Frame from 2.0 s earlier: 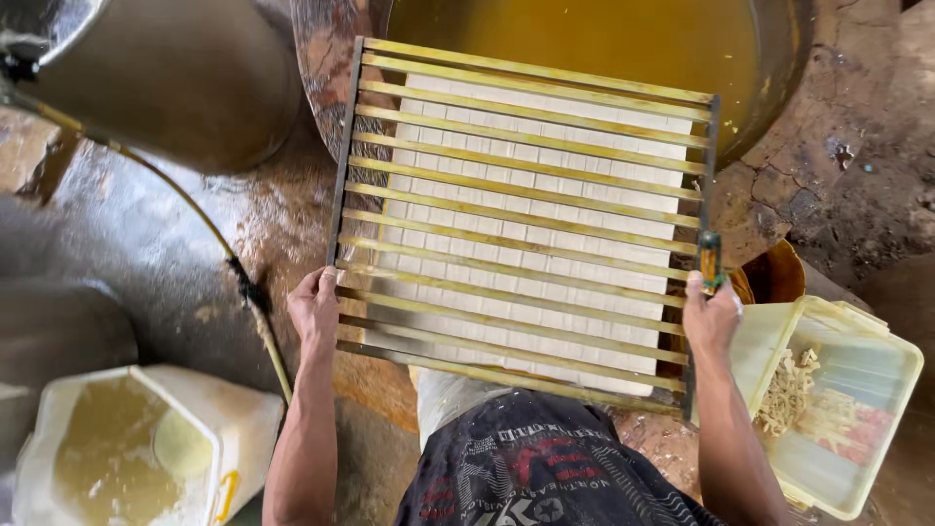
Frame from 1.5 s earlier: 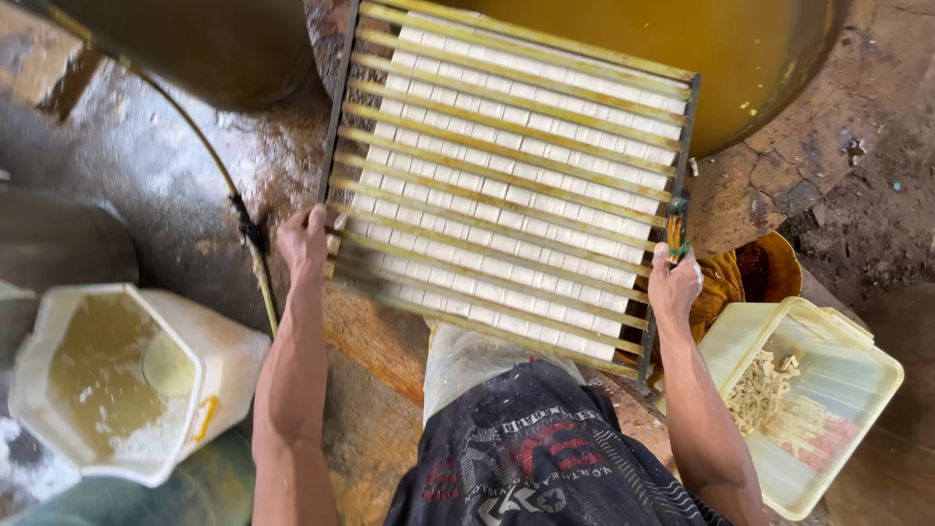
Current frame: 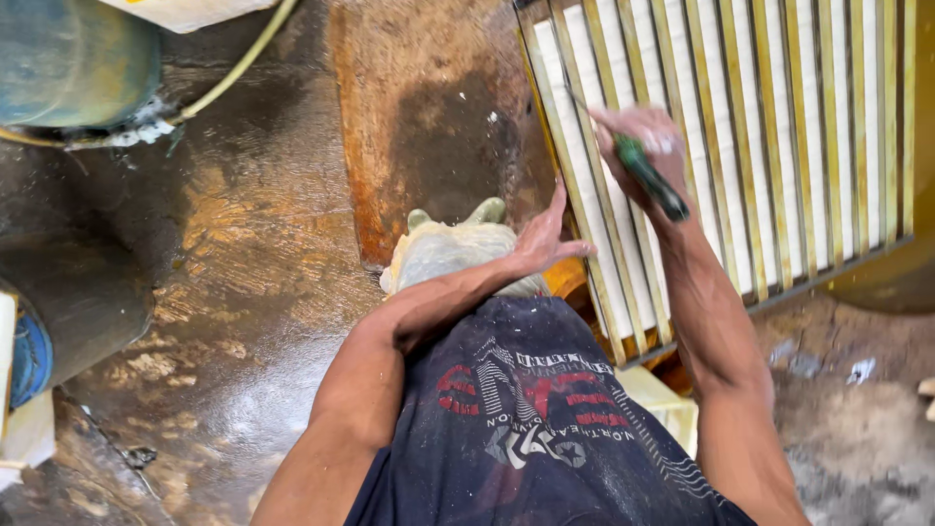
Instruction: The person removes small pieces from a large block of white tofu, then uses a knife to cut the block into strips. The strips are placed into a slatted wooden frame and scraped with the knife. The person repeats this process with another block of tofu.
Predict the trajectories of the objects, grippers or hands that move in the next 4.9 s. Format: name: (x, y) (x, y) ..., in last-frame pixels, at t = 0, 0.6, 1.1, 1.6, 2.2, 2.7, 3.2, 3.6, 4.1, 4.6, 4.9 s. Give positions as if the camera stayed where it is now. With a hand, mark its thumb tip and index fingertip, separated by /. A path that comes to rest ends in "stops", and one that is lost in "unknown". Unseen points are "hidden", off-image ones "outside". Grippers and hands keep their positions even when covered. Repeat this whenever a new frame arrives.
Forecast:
green-handled knife: (625, 149) (681, 126) (728, 371) (749, 285) (779, 156) (767, 343) (747, 18) (814, 327) (783, 87) (870, 122) (818, 56)
left hand: (602, 249)/(561, 163) (608, 250)/(563, 159) (604, 249)/(561, 164) (593, 248)/(552, 166) (586, 249)/(545, 173) (587, 249)/(548, 169) (586, 246)/(550, 165) (584, 248)/(542, 167) stops
right hand: (596, 128)/(590, 108) (643, 84)/(641, 112) (682, 317)/(694, 343) unknown

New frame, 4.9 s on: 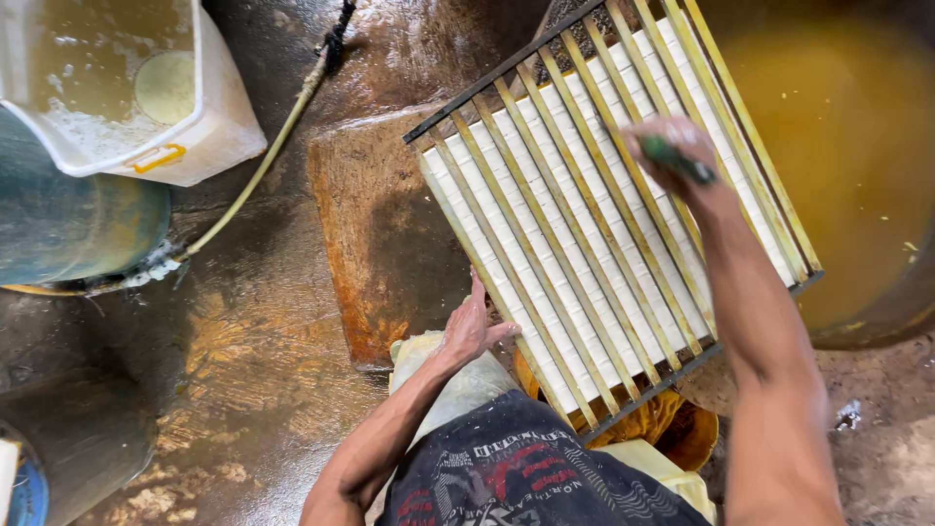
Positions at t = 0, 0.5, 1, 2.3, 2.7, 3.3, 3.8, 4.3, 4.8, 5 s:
slatted wooden cutting frame: (614, 212) (610, 209) (620, 216) (634, 210) (632, 206) (638, 209) (621, 219) (627, 218) (739, 314) (683, 508)
green-handled knife: (657, 149) (743, 206) (762, 288) (706, 49) (793, 246) (713, 26) (859, 288) (643, 382) (558, 506) outside
left hand: (517, 329)/(468, 264) (518, 328)/(466, 262) (517, 329)/(467, 263) (510, 328)/(464, 263) (514, 328)/(466, 263) (509, 329)/(464, 263) (497, 322)/(470, 267) (460, 90)/(442, 65) (561, 121)/(565, 130) (657, 296)/(665, 301)
right hand: (623, 135)/(631, 150) (692, 182)/(709, 215) (729, 269)/(723, 255) (681, 44)/(677, 35) (813, 228)/(799, 218) (699, 20)/(694, 13) (839, 295)/(829, 286) (647, 388)/(643, 397) (574, 508)/(559, 491) outside/(490, 524)

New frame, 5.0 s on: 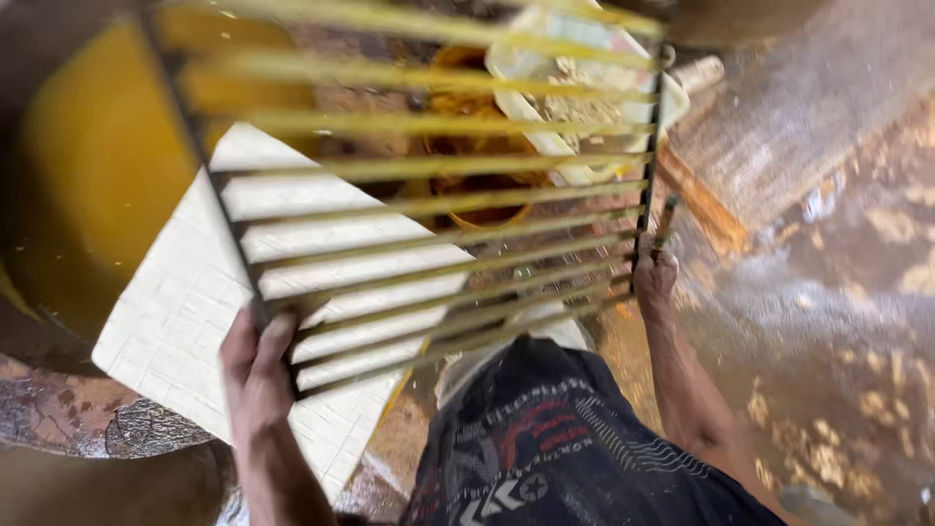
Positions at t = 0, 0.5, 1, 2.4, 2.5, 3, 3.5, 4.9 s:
slatted wooden cutting frame: (446, 190) (741, 139) (651, 164) (526, 267) (526, 267) (526, 267) hidden hidden
green-handled knife: (663, 231) (721, 313) (709, 355) (382, 138) stops
white tofu slab: (285, 307) (285, 307) (285, 307) (295, 299) (297, 297) (280, 297) (244, 273) (79, 269)
yellow square board: hidden hidden hidden (305, 300) (306, 296) (295, 301) (272, 281) (143, 290)
left hand: (288, 317)/(293, 301) (608, 232)/(604, 228) (599, 224)/(596, 234) (339, 483)/(336, 464) (342, 474)/(335, 452) (268, 483)/(262, 444) (168, 415)/(183, 396) outside
right hand: (643, 228)/(629, 242) (702, 298)/(693, 301) (702, 352)/(694, 365) (464, 222)/(453, 222) (472, 234)/(458, 235) (469, 196)/(452, 204) (394, 163)/(385, 180) (359, 214)/(352, 227)

